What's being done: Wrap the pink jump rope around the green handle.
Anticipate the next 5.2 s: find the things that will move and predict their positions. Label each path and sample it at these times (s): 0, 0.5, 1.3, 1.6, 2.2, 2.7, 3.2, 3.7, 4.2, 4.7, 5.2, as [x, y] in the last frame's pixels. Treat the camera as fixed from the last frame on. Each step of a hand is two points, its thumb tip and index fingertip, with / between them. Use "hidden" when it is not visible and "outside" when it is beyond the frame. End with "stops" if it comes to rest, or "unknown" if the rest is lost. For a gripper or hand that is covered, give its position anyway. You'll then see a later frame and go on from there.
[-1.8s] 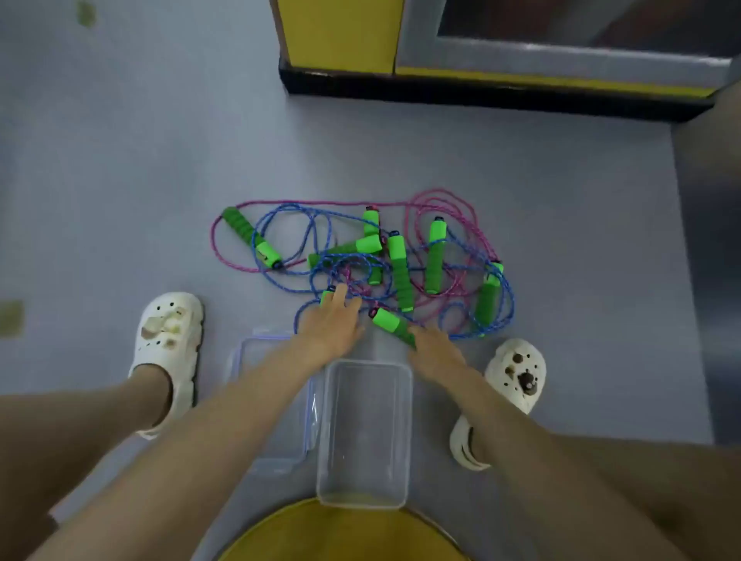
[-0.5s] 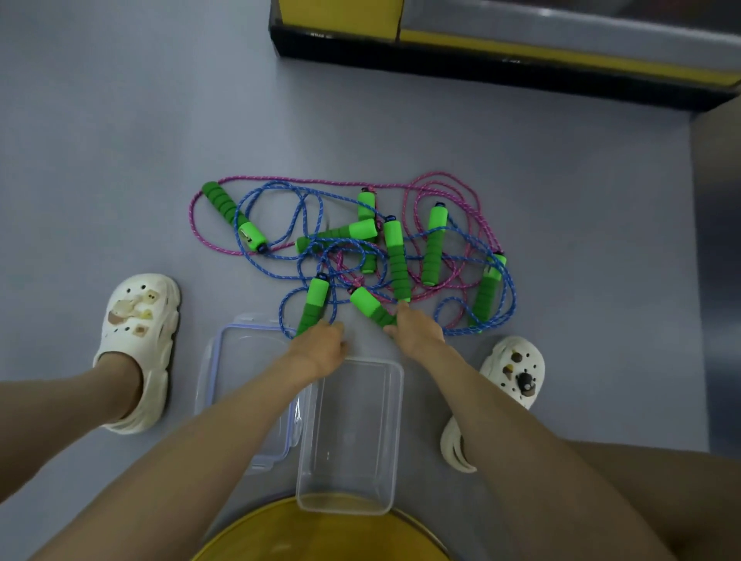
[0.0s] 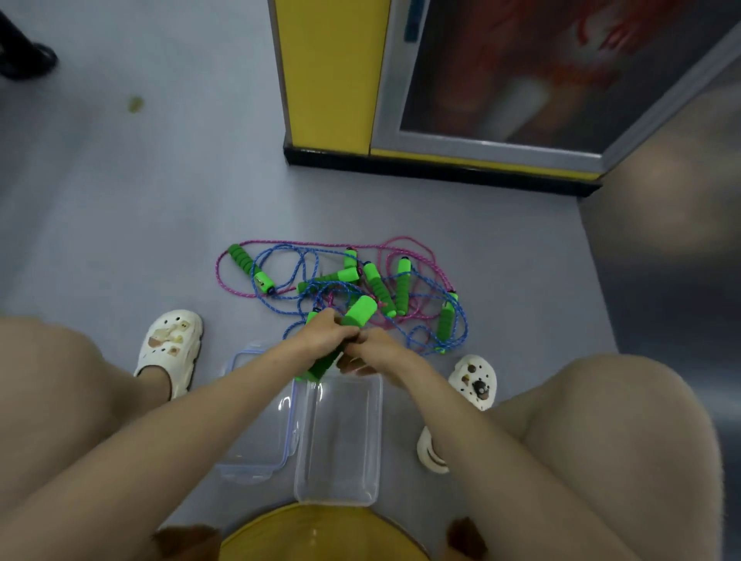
pink jump rope with green handles: [345, 331] [330, 289] [271, 237] [315, 238] [322, 255] [248, 227] [299, 230] [329, 249] [326, 254] [319, 252] [313, 254]
left hand: [359, 327]/[350, 328] [339, 289]/[337, 286] [296, 227]/[287, 231] [342, 238]/[344, 232] [353, 268]/[346, 269] [276, 219]/[263, 222] [323, 245]/[318, 239] [363, 238]/[362, 237] [358, 243]/[355, 246] [333, 220]/[338, 243] [350, 243]/[351, 248]
right hand: [343, 349]/[339, 354] [346, 299]/[355, 271] [393, 247]/[405, 282] [358, 264]/[373, 280] [354, 263]/[362, 281] [400, 242]/[411, 265] [397, 220]/[387, 240] [380, 246]/[368, 255] [388, 245]/[380, 239] [364, 254]/[344, 246] [364, 276]/[391, 288]

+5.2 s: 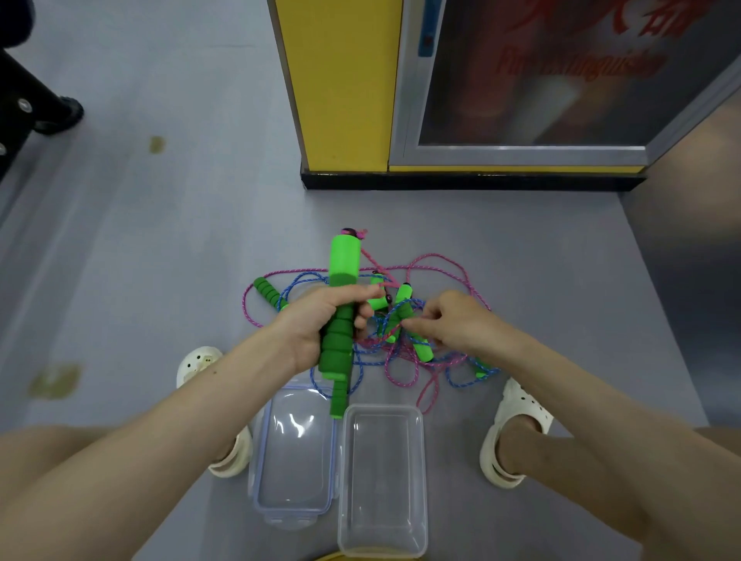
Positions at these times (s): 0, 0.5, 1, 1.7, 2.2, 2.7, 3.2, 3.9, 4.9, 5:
pink jump rope with green handles: [343, 307] [371, 331] [352, 310] [323, 307] [356, 327] [334, 306] [358, 324] [241, 276] [350, 325] [350, 327]
left hand: [381, 293]/[383, 297] [400, 333]/[404, 328] [376, 289]/[386, 293] [355, 299]/[349, 306] [391, 317]/[393, 318] [363, 290]/[365, 292] [390, 314]/[390, 316] [260, 258]/[250, 258] [383, 325]/[390, 321] [381, 332]/[385, 324]
right hand: [399, 323]/[430, 335] [400, 324]/[380, 314] [380, 340]/[389, 290] [416, 343]/[441, 356] [384, 309]/[385, 320] [385, 316]/[390, 259] [376, 341]/[379, 264] [416, 342]/[443, 358] [379, 320]/[369, 323] [383, 325]/[360, 318]

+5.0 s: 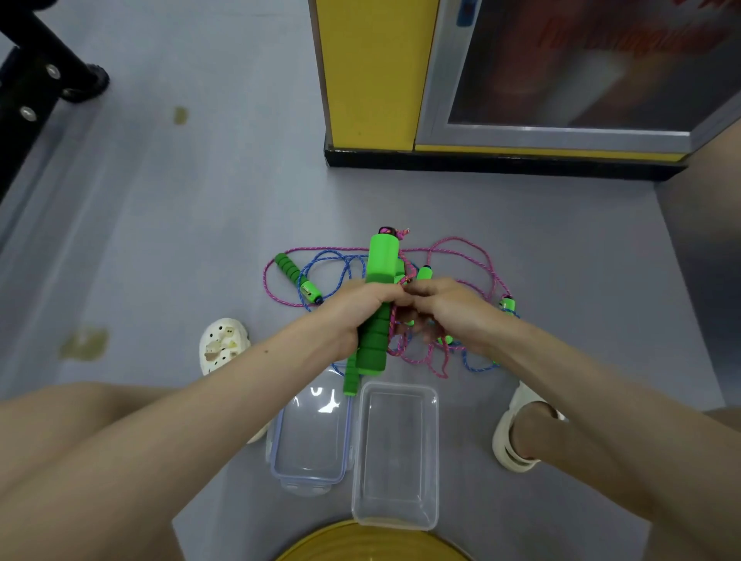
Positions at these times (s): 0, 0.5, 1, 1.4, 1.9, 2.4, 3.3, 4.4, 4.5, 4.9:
pink jump rope with green handles: [379, 302] [371, 293] [345, 278] [293, 270] [370, 291] [401, 305] [293, 269] [395, 302] [394, 301] [366, 285]
left hand: [410, 308]/[414, 301] [395, 289]/[398, 282] [371, 258]/[366, 258] [315, 257]/[313, 252] [400, 295]/[402, 292] [435, 312]/[434, 307] [312, 258]/[304, 259] [428, 316]/[432, 304] [433, 310]/[432, 299] [391, 281]/[400, 273]
right hand: [411, 302]/[388, 294] [413, 298]/[385, 264] [399, 326]/[393, 302] [432, 333]/[456, 347] [432, 292]/[427, 312] [441, 249]/[380, 281] [446, 328]/[467, 339] [416, 296]/[393, 296] [412, 287]/[382, 289] [402, 271]/[396, 280]

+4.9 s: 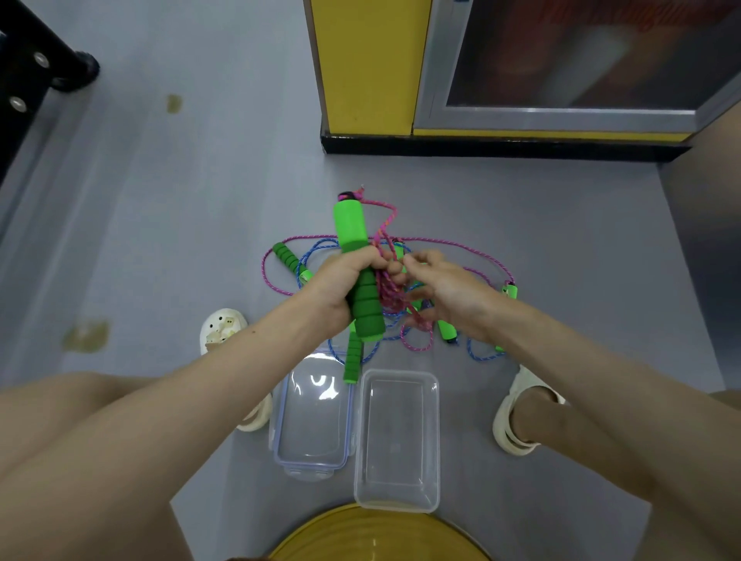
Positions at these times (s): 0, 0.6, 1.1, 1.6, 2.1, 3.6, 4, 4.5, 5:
pink jump rope with green handles: [362, 272] [351, 273] [352, 273] [314, 261] [330, 263] [309, 260] [317, 263] [391, 282] [284, 256]
left hand: [388, 267]/[397, 259] [375, 269]/[385, 260] [380, 262]/[385, 259] [341, 246]/[334, 247] [352, 269]/[346, 273] [333, 239]/[320, 240] [347, 252]/[341, 249] [429, 280]/[433, 280] [302, 238]/[291, 238]
right hand: [399, 256]/[393, 266] [385, 267]/[380, 295] [395, 303]/[401, 307] [406, 335]/[437, 342] [425, 283]/[424, 311] [428, 335]/[432, 342] [442, 294]/[450, 320] [416, 268]/[426, 292] [454, 314]/[460, 319]

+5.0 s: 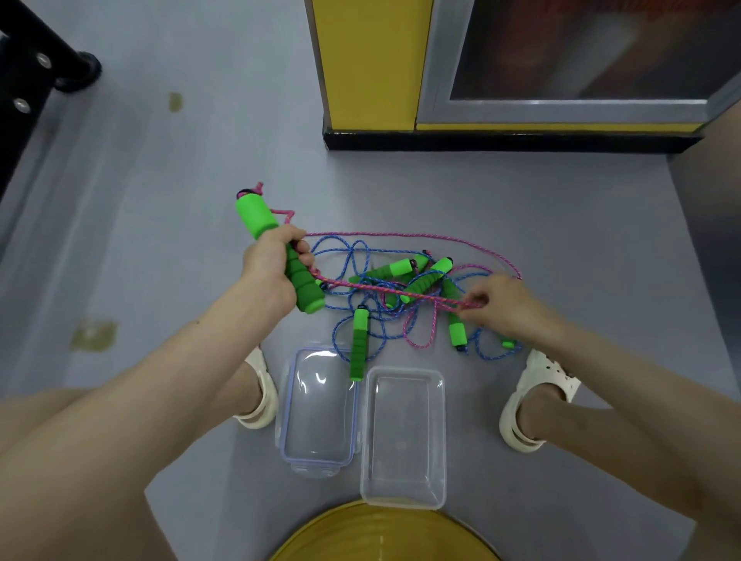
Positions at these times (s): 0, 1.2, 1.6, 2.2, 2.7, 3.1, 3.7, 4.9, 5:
pink jump rope with green handles: [287, 254] [321, 249] [367, 254] [373, 262] [350, 240] [281, 259] [297, 255] [399, 300] [408, 314]
left hand: [304, 237]/[294, 237] [342, 249]/[339, 253] [394, 256]/[393, 256] [410, 257]/[411, 255] [382, 229]/[386, 224] [306, 251]/[299, 249] [317, 256]/[314, 253] [418, 272]/[400, 280] [439, 300]/[429, 297]
right hand: [459, 312]/[465, 316] [496, 193]/[530, 208] [440, 211]/[440, 231] [473, 203]/[443, 231] [409, 323]/[419, 323] [445, 336]/[460, 324] [473, 244]/[472, 248] [445, 238]/[439, 250] [451, 226]/[436, 252]

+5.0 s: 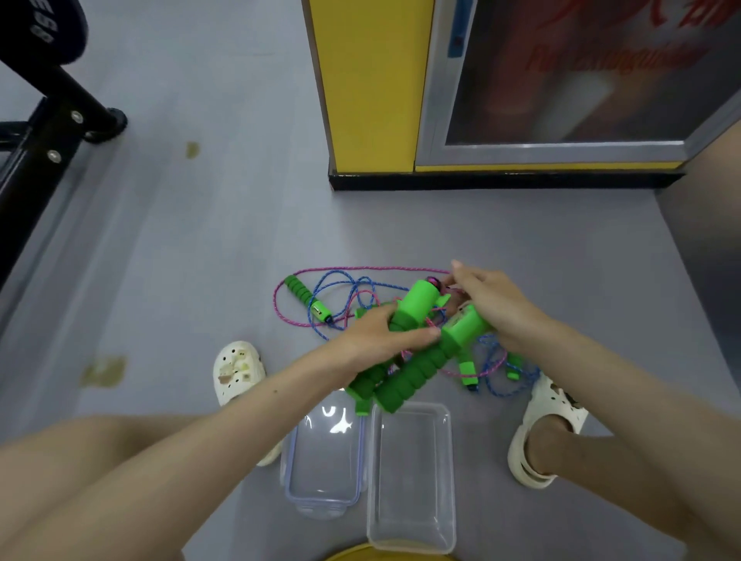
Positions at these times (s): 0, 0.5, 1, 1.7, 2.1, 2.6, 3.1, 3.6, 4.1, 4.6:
pink jump rope with green handles: [411, 346] [413, 329] [425, 332] [432, 325] [427, 326] [422, 330] [414, 327] [411, 324] [405, 310] [404, 307]
left hand: [440, 332]/[431, 329] [444, 320]/[435, 312] [450, 323]/[437, 304] [455, 329]/[454, 322] [452, 339]/[454, 334] [438, 346]/[448, 340] [429, 343]/[438, 336] [430, 342]/[434, 331] [437, 319]/[437, 316] [427, 309]/[437, 311]
right hand: [449, 263]/[436, 287] [429, 272]/[412, 281] [426, 280]/[418, 273] [427, 277]/[422, 270] [454, 246]/[422, 270] [466, 269]/[453, 236] [433, 297]/[430, 288] [433, 287]/[426, 283] [433, 291]/[420, 278] [437, 297]/[443, 281]

